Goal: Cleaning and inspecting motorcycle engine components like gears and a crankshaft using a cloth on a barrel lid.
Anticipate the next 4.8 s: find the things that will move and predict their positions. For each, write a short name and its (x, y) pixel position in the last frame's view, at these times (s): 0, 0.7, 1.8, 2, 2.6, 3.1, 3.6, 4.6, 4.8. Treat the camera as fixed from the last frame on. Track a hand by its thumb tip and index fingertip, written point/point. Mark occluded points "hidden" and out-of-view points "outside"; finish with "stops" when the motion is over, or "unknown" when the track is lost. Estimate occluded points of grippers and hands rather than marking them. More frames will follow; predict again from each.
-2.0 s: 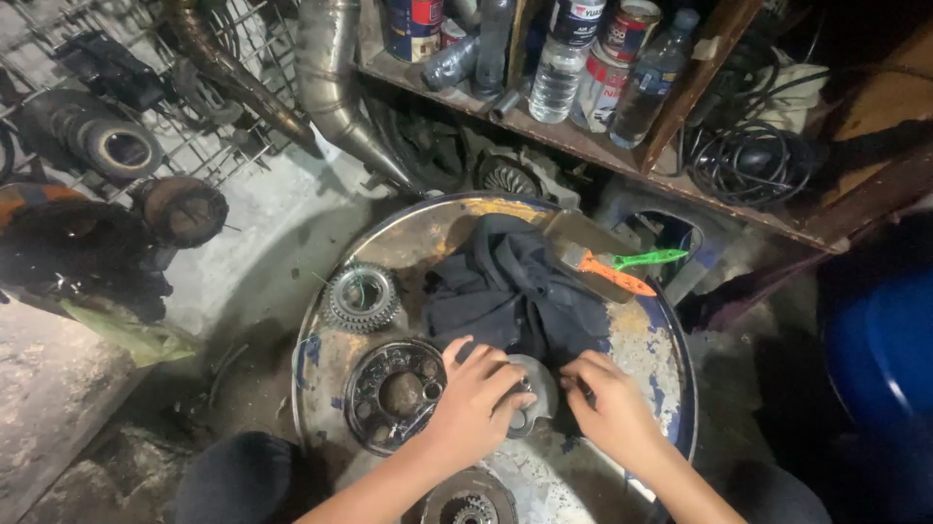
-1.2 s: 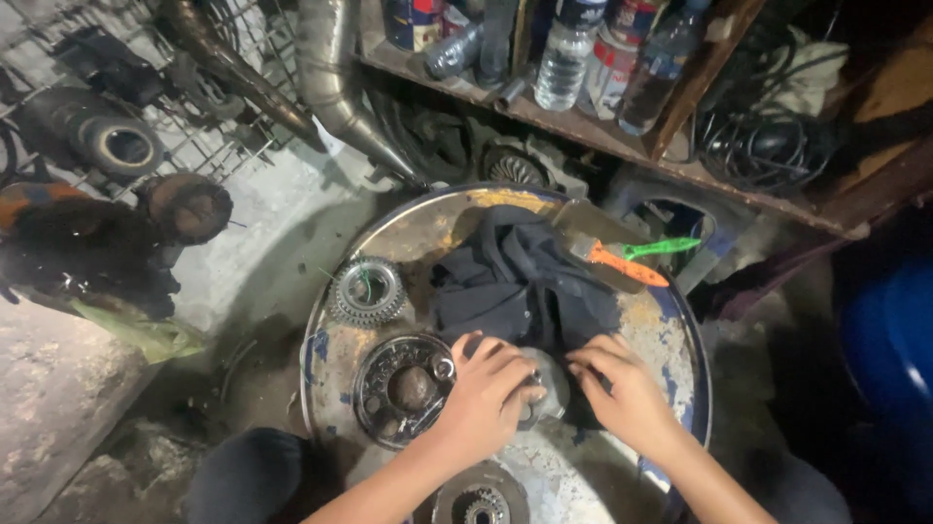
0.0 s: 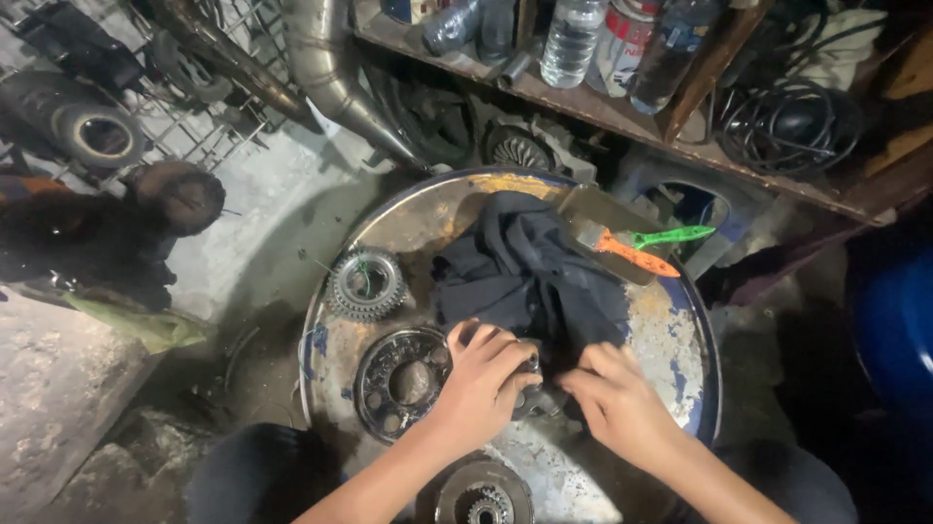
right hand: (570, 382)/(560, 384) (584, 346)/(575, 344) (579, 379)/(574, 378) (586, 378)/(580, 371) (563, 400)/(557, 396) (572, 384)/(571, 382) (566, 393)/(566, 391) (575, 382)/(573, 378) (565, 394)/(563, 388)

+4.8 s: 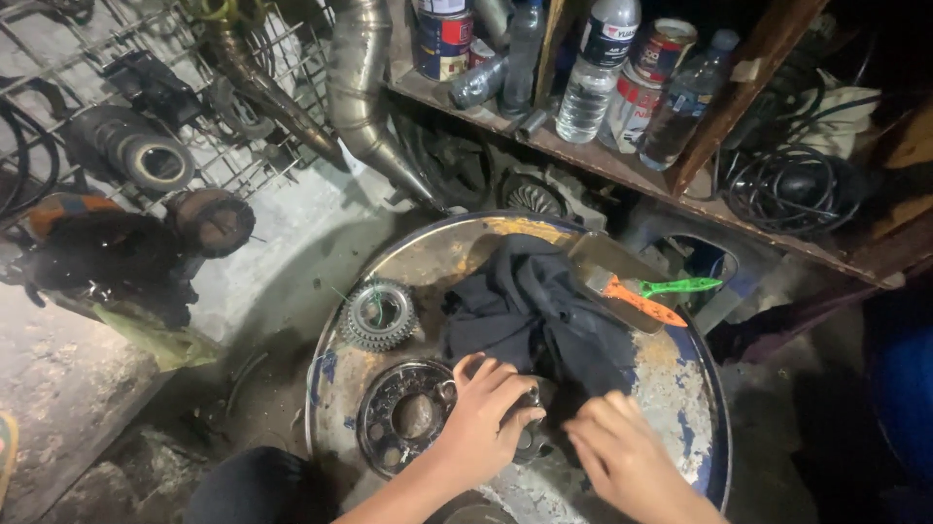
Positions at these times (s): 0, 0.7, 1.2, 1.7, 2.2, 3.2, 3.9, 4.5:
left hand: (539, 405)/(534, 398) (540, 405)/(534, 399) (539, 405)/(535, 397) (530, 390)/(523, 385) stops
right hand: (568, 435)/(566, 429) (572, 424)/(572, 425) (574, 423)/(574, 422) (563, 424)/(558, 419) (569, 407)/(570, 408) (571, 402)/(574, 403) (564, 423)/(555, 420) (568, 413)/(566, 411)

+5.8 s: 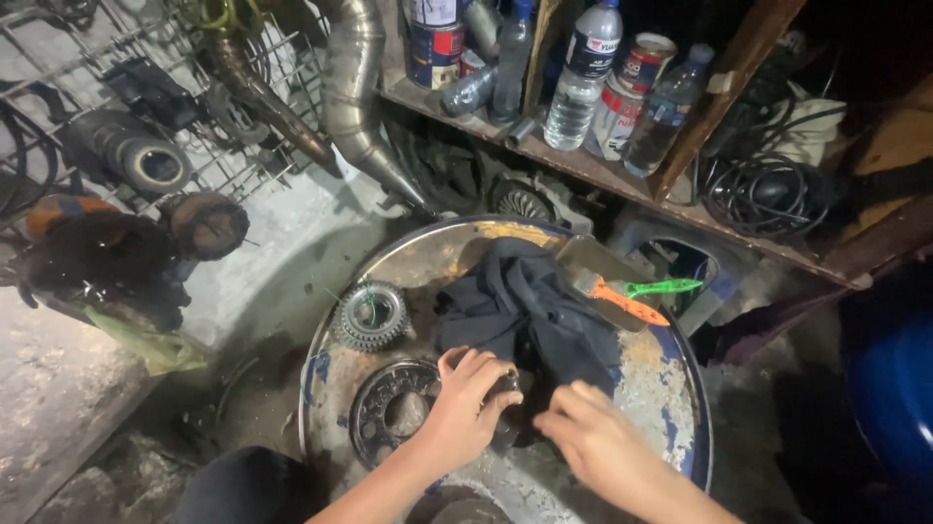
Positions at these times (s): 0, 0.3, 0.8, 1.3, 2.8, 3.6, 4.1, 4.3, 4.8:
right hand: (547, 426)/(539, 426) (543, 428)/(537, 432) (553, 411)/(552, 409) (544, 437)/(536, 436) (549, 428)/(538, 422) (557, 413)/(552, 405) (550, 436)/(540, 428) (558, 425)/(549, 418) (555, 434)/(543, 425)

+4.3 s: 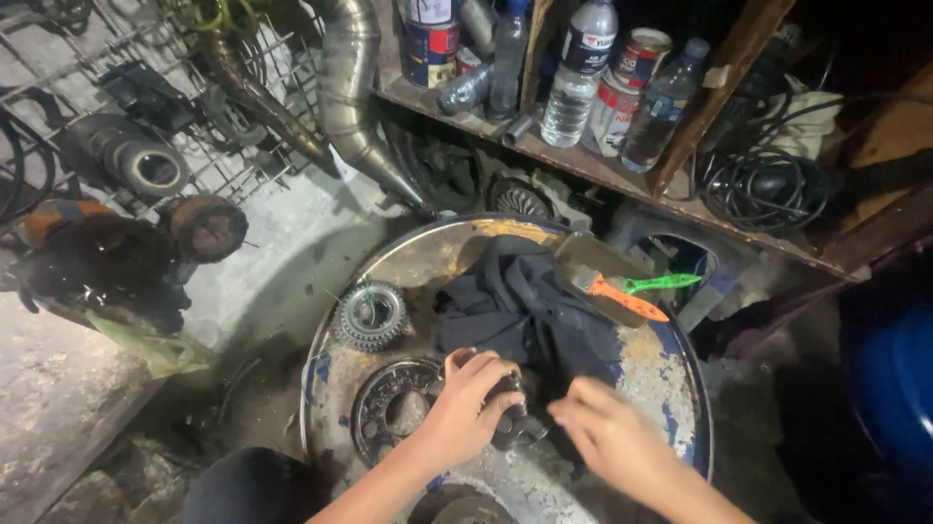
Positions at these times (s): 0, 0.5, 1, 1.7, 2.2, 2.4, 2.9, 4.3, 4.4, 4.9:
left hand: (518, 394)/(516, 383) (517, 392)/(518, 382) (517, 394)/(517, 382) (519, 395)/(518, 383) (521, 399)/(524, 386) (523, 403)/(524, 383) (525, 405)/(527, 386) (525, 404)/(525, 386) (525, 403)/(526, 386) (500, 390)/(512, 378)
right hand: (559, 422)/(550, 415) (555, 431)/(544, 423) (556, 422)/(546, 415) (556, 427)/(544, 419) (554, 436)/(543, 431) (560, 419)/(556, 418) (566, 418)/(563, 423) (571, 396)/(562, 385) (574, 390)/(565, 375) (532, 396)/(525, 380)

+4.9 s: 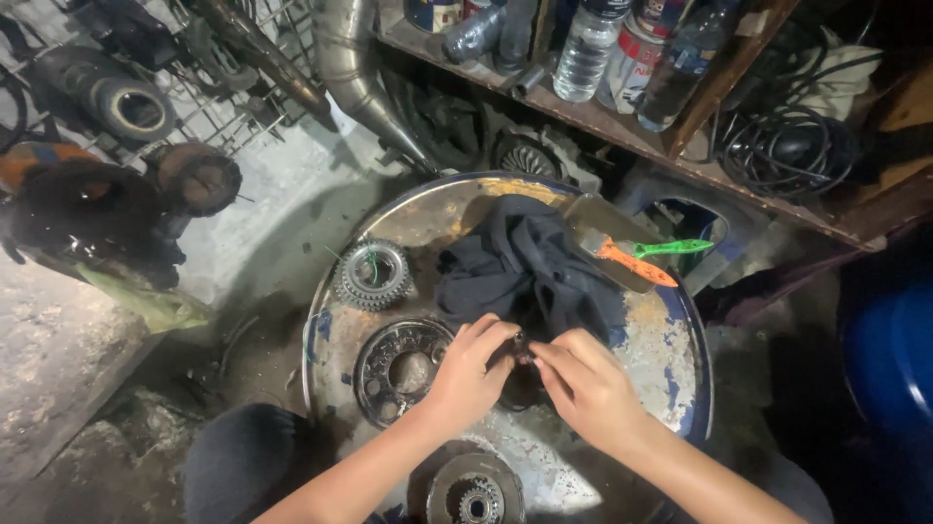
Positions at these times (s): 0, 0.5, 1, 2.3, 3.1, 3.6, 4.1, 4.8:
metal crankshaft: (523, 365) (518, 367) (521, 372) (535, 384) stops
left hand: (506, 352)/(519, 341) (496, 353)/(513, 343) (505, 358)/(516, 355) (535, 381)/(529, 379) (545, 382)/(531, 374) (532, 378)/(532, 371) (550, 375)/(523, 369) (523, 372)/(518, 367)
right hand: (541, 359)/(534, 343) (537, 361)/(526, 341) (545, 359)/(532, 336) (553, 382)/(550, 363) (567, 364)/(576, 359) (560, 373)/(566, 345) (576, 400)/(579, 394) (540, 370)/(547, 338)

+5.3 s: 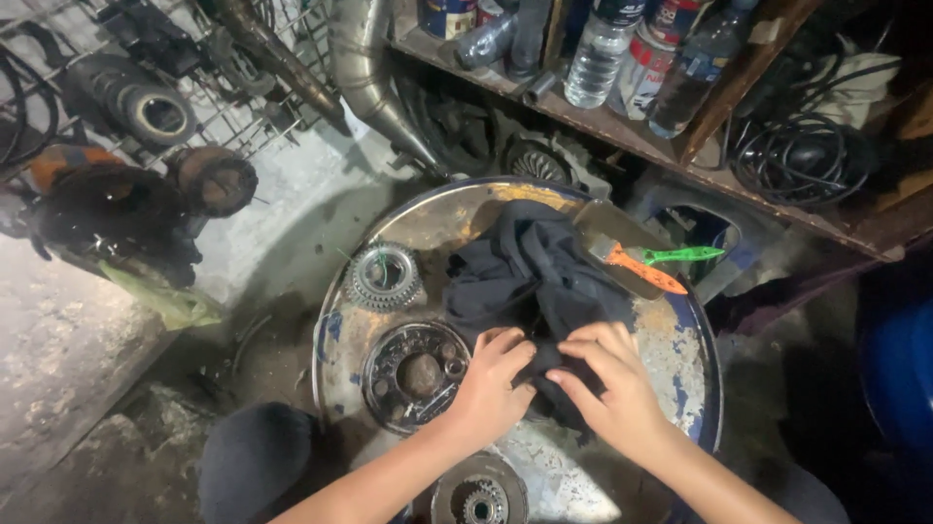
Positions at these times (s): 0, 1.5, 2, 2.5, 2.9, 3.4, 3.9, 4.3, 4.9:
metal crankshaft: (536, 383) (538, 376) stops
dark cloth: (536, 288) (540, 281) (540, 272) stops
right hand: (552, 373)/(559, 354) (544, 358)/(562, 352) (567, 362)/(557, 351) (566, 350)/(543, 343) (567, 350)/(542, 343) (544, 353)/(545, 350) (559, 357)/(544, 345) (565, 357)/(543, 353) (544, 367)/(550, 362)

